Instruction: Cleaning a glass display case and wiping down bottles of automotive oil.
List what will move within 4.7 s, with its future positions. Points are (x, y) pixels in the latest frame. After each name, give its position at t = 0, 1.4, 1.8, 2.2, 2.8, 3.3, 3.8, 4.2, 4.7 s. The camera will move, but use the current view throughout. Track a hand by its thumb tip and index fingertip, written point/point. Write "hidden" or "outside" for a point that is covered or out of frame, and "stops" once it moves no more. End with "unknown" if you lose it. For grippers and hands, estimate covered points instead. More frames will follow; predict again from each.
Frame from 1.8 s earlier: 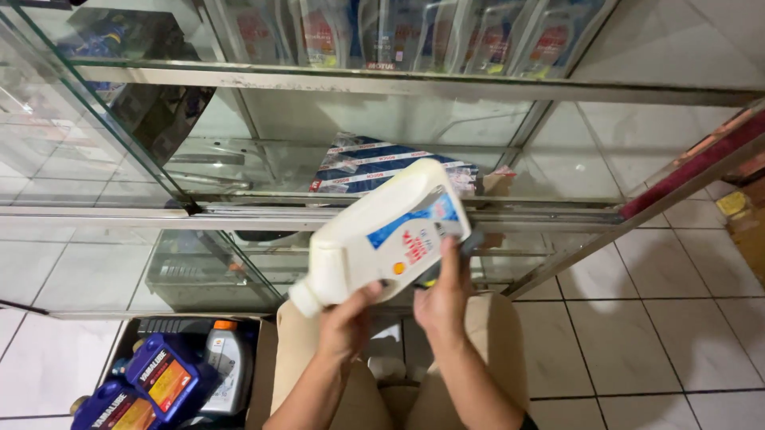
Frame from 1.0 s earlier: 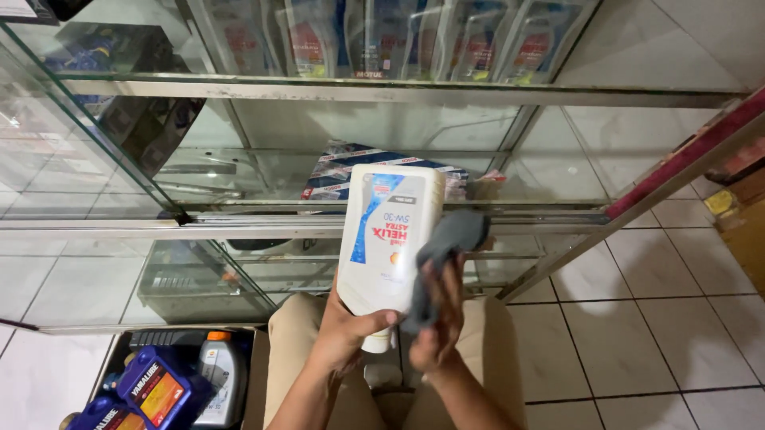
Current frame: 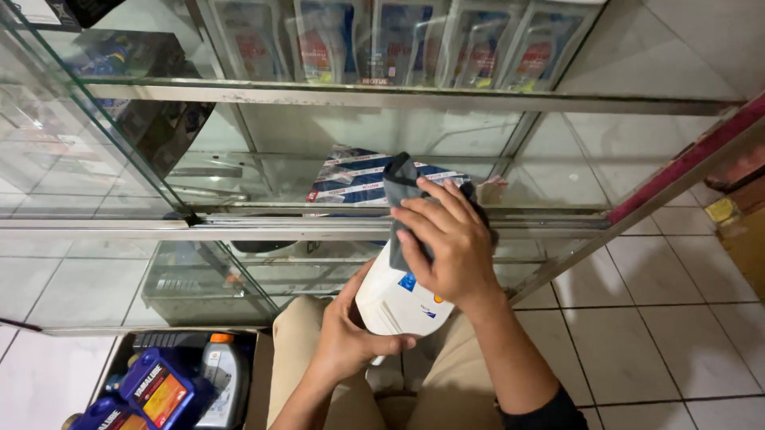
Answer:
white Shell Helix oil bottle: (409, 275) (391, 256) (391, 248) (407, 268) (412, 285) (390, 279) (387, 274) (437, 325) (419, 315)
gray wiping cloth: (412, 203) (453, 321) (489, 305) (412, 302) (389, 282) (421, 291) (446, 290) (495, 255) (440, 287)
left hand: (402, 348)/(385, 261) (422, 314)/(416, 276) (406, 303)/(408, 277) (405, 332)/(393, 260) (402, 338)/(399, 266) (380, 333)/(372, 263) (378, 315)/(374, 260) (418, 376)/(427, 297) (415, 358)/(407, 300)
right hand: (395, 235)/(389, 218) (460, 284)/(452, 258) (522, 304)/(493, 268) (399, 320)/(415, 297) (370, 304)/(371, 265) (409, 310)/(425, 271) (451, 295)/(434, 274) (487, 272)/(477, 240) (417, 295)/(433, 263)

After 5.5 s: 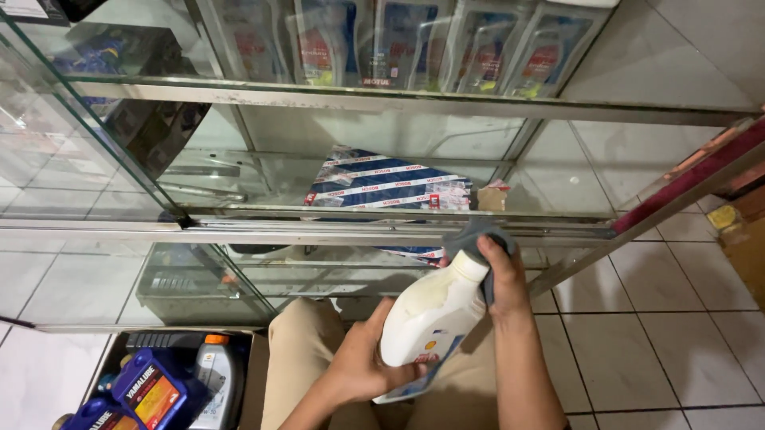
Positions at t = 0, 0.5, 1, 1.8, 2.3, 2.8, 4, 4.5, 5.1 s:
white Shell Helix oil bottle: (430, 328) (415, 288) (399, 270) (402, 269) (389, 344) (391, 289) (377, 299) (372, 302) (391, 284)
gray wiping cloth: (484, 242) (469, 318) (476, 308) (491, 290) (493, 310) (510, 300) (432, 234) (438, 243) (483, 270)
left hand: (417, 374)/(416, 312) (397, 329)/(395, 270) (387, 314)/(375, 259) (375, 296)/(366, 261) (323, 337)/(340, 269) (342, 314)/(331, 269) (365, 349)/(356, 280) (353, 353)/(339, 274) (347, 331)/(343, 290)
right hand: (483, 245)/(465, 237) (469, 304)/(439, 285) (453, 335)/(448, 285) (467, 301)/(473, 266) (471, 337)/(477, 286) (481, 303)/(512, 266) (426, 216)/(416, 217) (421, 231)/(413, 220) (490, 256)/(472, 228)

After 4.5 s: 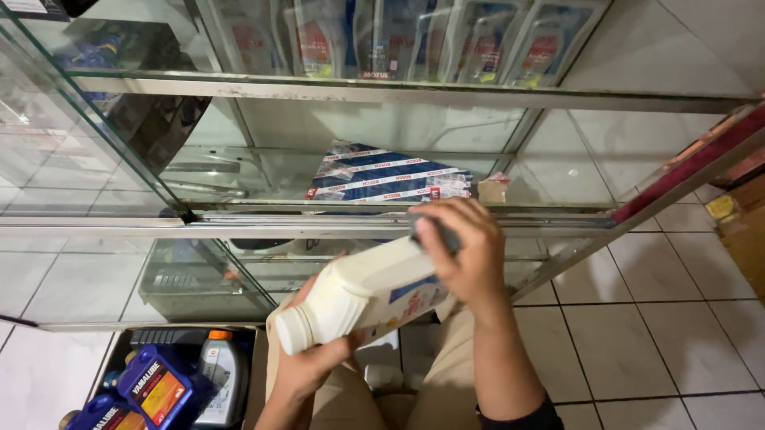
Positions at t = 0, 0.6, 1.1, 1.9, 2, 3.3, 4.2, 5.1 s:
white Shell Helix oil bottle: (373, 293) (392, 276) (395, 282) (407, 260) (406, 261) (397, 295) (406, 314) (400, 293)
gray wiping cloth: (439, 234) (482, 261) (485, 257) (504, 302) (496, 314) (415, 285) (417, 273) (460, 300)
left hand: (354, 343)/(340, 265) (348, 322)/(344, 282) (356, 328)/(350, 289) (383, 292)/(377, 257) (390, 300)/(390, 259) (376, 320)/(395, 305) (398, 348)/(413, 303) (358, 305)/(385, 301)
right hand: (421, 222)/(414, 211) (489, 247)/(472, 220) (471, 261)/(469, 226) (451, 307)/(508, 255) (443, 316)/(507, 273) (395, 307)/(424, 271) (397, 296)/(410, 254) (446, 329)/(454, 292)

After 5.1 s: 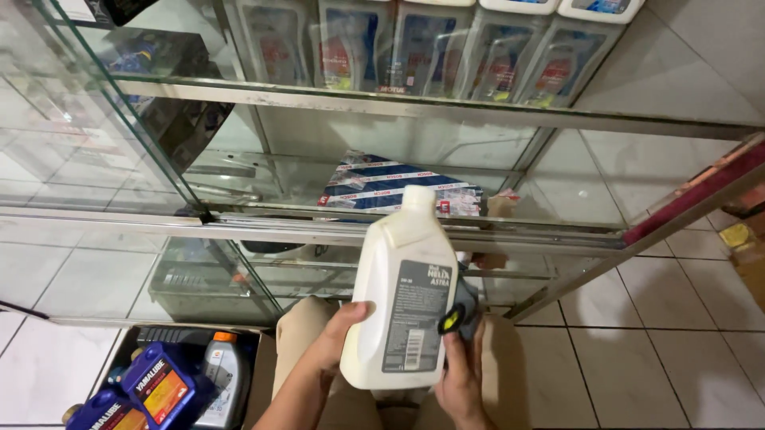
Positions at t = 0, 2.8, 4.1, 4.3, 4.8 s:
white Shell Helix oil bottle: (403, 299) (417, 322) (386, 218) (390, 205) (393, 222)
gray wiping cloth: (461, 307) (485, 226) (428, 194) (374, 230) (373, 217)
left hand: (361, 310)/(387, 308) (374, 341)/(397, 350) (367, 262)/(367, 214) (354, 261)/(360, 213) (365, 265)/(365, 236)
right hand: (447, 335)/(455, 299) (482, 270)/(461, 216) (404, 210)/(423, 169) (345, 263)/(336, 227) (338, 229)/(345, 206)

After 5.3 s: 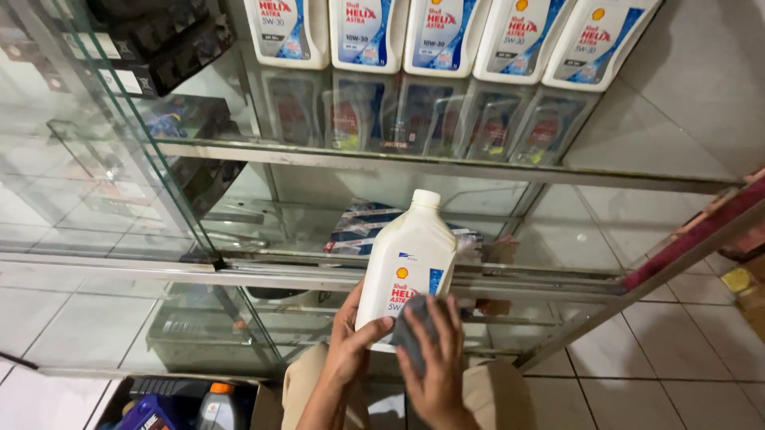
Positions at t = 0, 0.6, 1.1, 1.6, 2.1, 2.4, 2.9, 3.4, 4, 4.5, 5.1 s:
white Shell Helix oil bottle: (405, 275) (416, 328) (419, 325) (404, 300) (402, 302) (397, 329) (386, 296) (367, 282) (396, 333) (380, 353) (389, 322)
gray wiping cloth: (421, 328) (412, 268) (481, 250) (436, 338) (397, 341) (410, 281) (433, 306) (453, 310) (450, 292) (387, 317) (484, 305)
left hand: (388, 329)/(381, 276) (401, 372)/(393, 322) (383, 369)/(385, 308) (384, 357)/(377, 298) (380, 364)/(370, 305) (391, 378)/(383, 312) (372, 352)/(354, 298) (372, 346)/(337, 288) (403, 377)/(380, 320) (389, 388)/(387, 344) (369, 353)/(364, 308)
right hand: (402, 341)/(415, 305) (378, 285)/(397, 265) (480, 261)/(480, 232) (411, 354)/(431, 345) (383, 350)/(395, 325) (379, 298)/(392, 267) (413, 317)/(435, 296) (418, 332)/(446, 296) (425, 294)/(435, 291) (372, 323)/(375, 294) (480, 314)/(470, 298)

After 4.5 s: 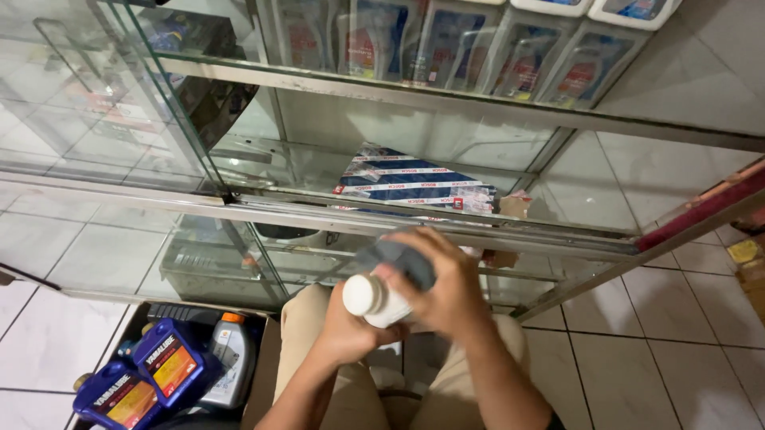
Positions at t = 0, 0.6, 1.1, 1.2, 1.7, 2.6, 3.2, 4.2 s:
white Shell Helix oil bottle: (388, 299) (399, 269) (420, 245) (436, 245) (422, 245) (428, 277) (448, 285) (426, 302)
gray wiping cloth: (400, 263) (497, 258) (521, 267) (539, 254) (491, 219) (416, 238) (513, 214) (445, 257)
left hand: (396, 332)/(397, 289) (377, 298)/(374, 253) (404, 299)/(387, 258) (396, 317)/(388, 237) (422, 317)/(402, 242) (414, 342)/(409, 260) (401, 365)/(417, 268) (400, 360)/(415, 272)
right hand: (385, 268)/(389, 238) (493, 266)/(483, 250) (492, 264)/(504, 255) (515, 250)/(525, 243) (466, 237)/(493, 214) (414, 246)/(414, 210) (520, 221)/(510, 197) (428, 279)/(445, 236)

